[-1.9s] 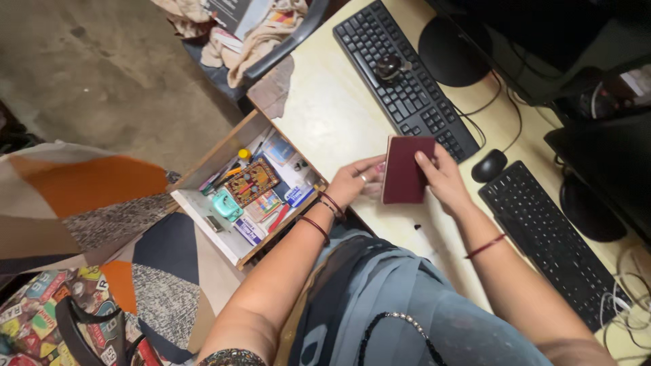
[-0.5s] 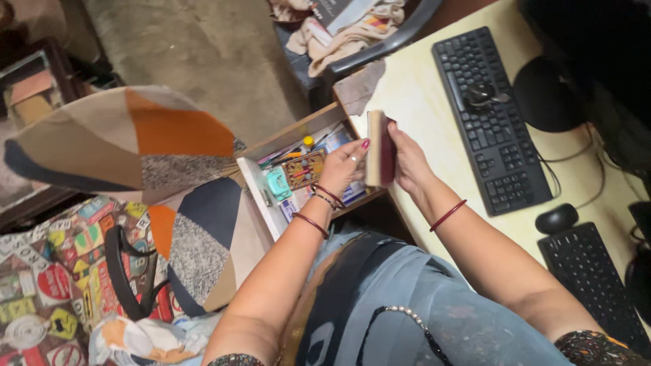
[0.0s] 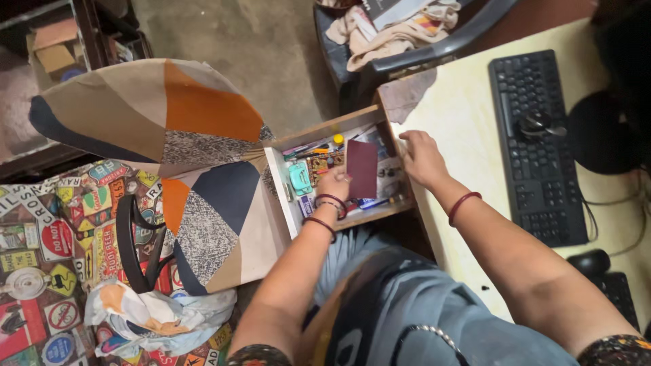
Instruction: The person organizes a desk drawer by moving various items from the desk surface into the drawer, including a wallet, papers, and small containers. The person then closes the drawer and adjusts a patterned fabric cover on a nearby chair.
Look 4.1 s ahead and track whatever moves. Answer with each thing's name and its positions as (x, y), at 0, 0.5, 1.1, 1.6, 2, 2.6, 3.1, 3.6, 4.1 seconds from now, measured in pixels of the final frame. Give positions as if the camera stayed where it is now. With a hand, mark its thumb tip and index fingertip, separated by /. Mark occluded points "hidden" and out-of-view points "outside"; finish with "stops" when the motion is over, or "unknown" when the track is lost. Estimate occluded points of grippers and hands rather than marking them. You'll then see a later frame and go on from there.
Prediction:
maroon pocket diary: (361, 169) (387, 155) (389, 140) (382, 135) (376, 130) (367, 123) stops
ornate elephant-pattern notebook: (323, 166) (323, 166) (323, 166) (313, 152) (309, 158) (317, 161) (319, 168) stops
left hand: (349, 178)/(347, 169) (382, 175)/(380, 166) (387, 163)/(379, 151) (329, 180)/(323, 166) (329, 180)/(334, 153) (331, 167)/(331, 160) (344, 149)/(333, 144) (345, 156)/(331, 146) (324, 160)/(325, 155)
right hand: (407, 153)/(403, 136) (399, 168)/(406, 130) (399, 159)/(396, 129) (367, 164)/(344, 143) (354, 181)/(350, 144) (366, 174)/(368, 155) stops

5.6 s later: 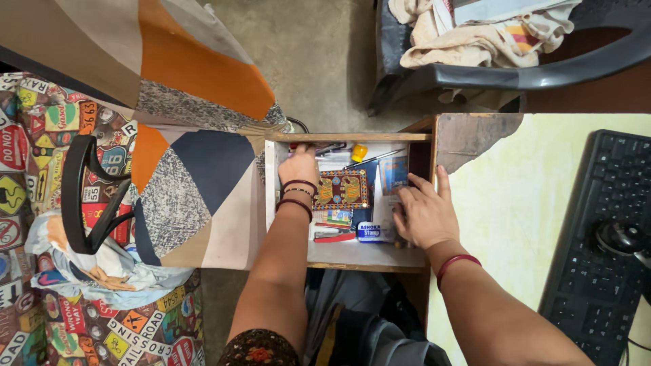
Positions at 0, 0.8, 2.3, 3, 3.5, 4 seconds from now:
bunch of pens: (321, 150) (328, 154) (317, 152) (309, 149) (307, 154) (309, 162)
left hand: (309, 160)/(313, 150) (308, 156)/(309, 158) (324, 153)/(324, 147) (323, 158)/(322, 158) (327, 147)/(322, 150) (319, 154)/(320, 159)

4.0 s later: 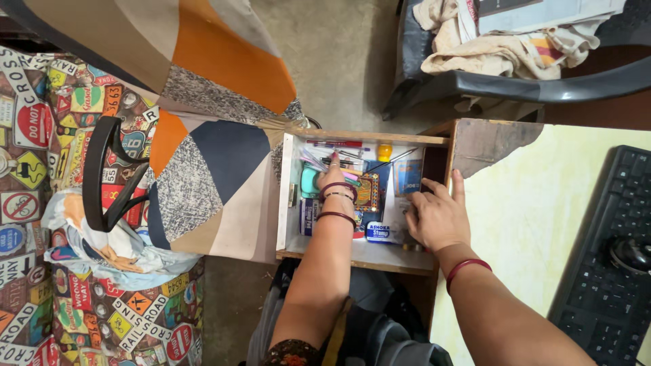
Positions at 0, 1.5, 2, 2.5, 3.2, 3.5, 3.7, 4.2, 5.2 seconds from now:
bunch of pens: (323, 163) (330, 154) (326, 150) (328, 152) (334, 141) (328, 137) stops
thin black stick pen: (392, 160) (392, 160) (392, 160) (392, 160) (392, 160) (392, 160) (392, 160) (391, 149) (332, 135)
left hand: (334, 154)/(334, 159) (325, 155)/(329, 156) (322, 152)/(330, 152) (322, 158)/(326, 162) (333, 141)/(321, 150) (333, 148)/(317, 143) (373, 150)/(368, 140) (375, 153)/(375, 152) (334, 144)/(332, 141)
right hand: (411, 210)/(413, 200) (408, 206)/(411, 196) (405, 208)/(409, 198) (405, 206)/(407, 196) (405, 203)/(408, 193) (405, 200)/(407, 190) stops

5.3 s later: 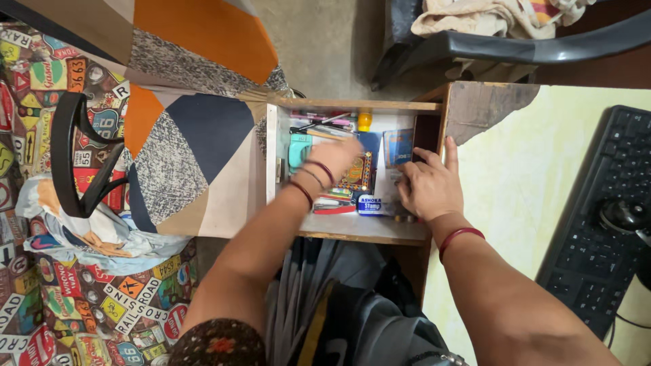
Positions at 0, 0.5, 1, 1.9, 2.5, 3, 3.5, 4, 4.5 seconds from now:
blue and white Ashoka stamp pad tin: (373, 205) (379, 205) (380, 205) (404, 118) (398, 121) (397, 121) (391, 121) stops
left hand: (351, 154)/(349, 152) (369, 197)/(375, 183) (365, 201)/(364, 191) (392, 136)/(399, 117) (381, 138)/(395, 116) (388, 138)/(392, 117) (385, 169)/(390, 159) (352, 173)/(355, 172) (327, 203)/(330, 187)

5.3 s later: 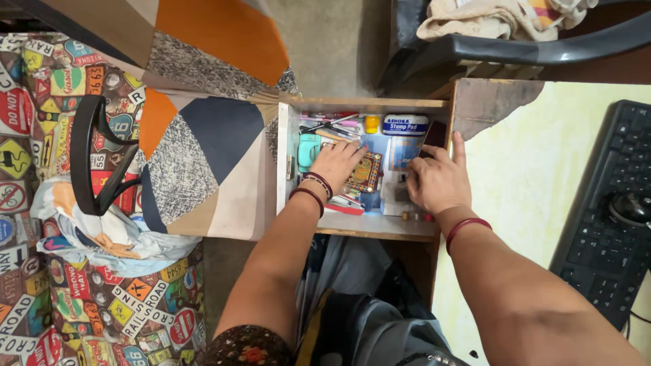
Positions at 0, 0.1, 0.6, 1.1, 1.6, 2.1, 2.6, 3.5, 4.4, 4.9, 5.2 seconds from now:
left hand: (342, 184)/(363, 148) (342, 188)/(361, 149) (348, 189)/(355, 145) (338, 185)/(340, 142) (337, 170)/(345, 148) (342, 179)/(344, 146) (348, 174)/(357, 152) (397, 157)/(383, 144) (353, 154)/(359, 144) (350, 212)/(350, 196) (355, 179)/(353, 162)

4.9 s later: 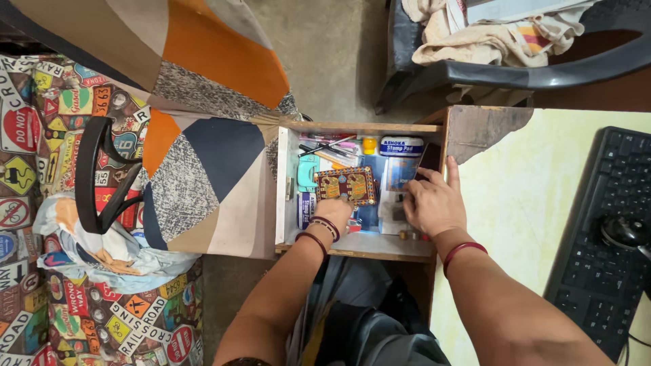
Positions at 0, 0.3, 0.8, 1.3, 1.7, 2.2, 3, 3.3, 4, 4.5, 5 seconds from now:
wooden desk drawer: (358, 190) (358, 190) (360, 191) (385, 194) (421, 197) (426, 205) (379, 290) (379, 290) hidden hidden hidden
chair with geometric patterned cover: (207, 114) (207, 114) (207, 114) (207, 114) (207, 114) (207, 114) (207, 114) (207, 114) (241, 124) (231, 108) (221, 52)
left hand: (346, 227)/(347, 211) (352, 195)/(352, 179) (275, 159)/(290, 165) (310, 157)/(327, 164) (416, 166)/(435, 157) (420, 185)/(438, 162) (174, 235)/(142, 227) (146, 265)/(113, 261) (102, 275)/(72, 275) (113, 261)/(67, 255) (90, 192)/(37, 176)
right hand: (409, 194)/(411, 192) (413, 194)/(414, 190) (404, 196)/(423, 152) (384, 208)/(418, 153) (381, 207)/(419, 151) (388, 226)/(424, 170) (370, 225)/(383, 178) (206, 145)/(162, 79) (244, 100)/(245, 59) (221, 80)/(215, 34) outside

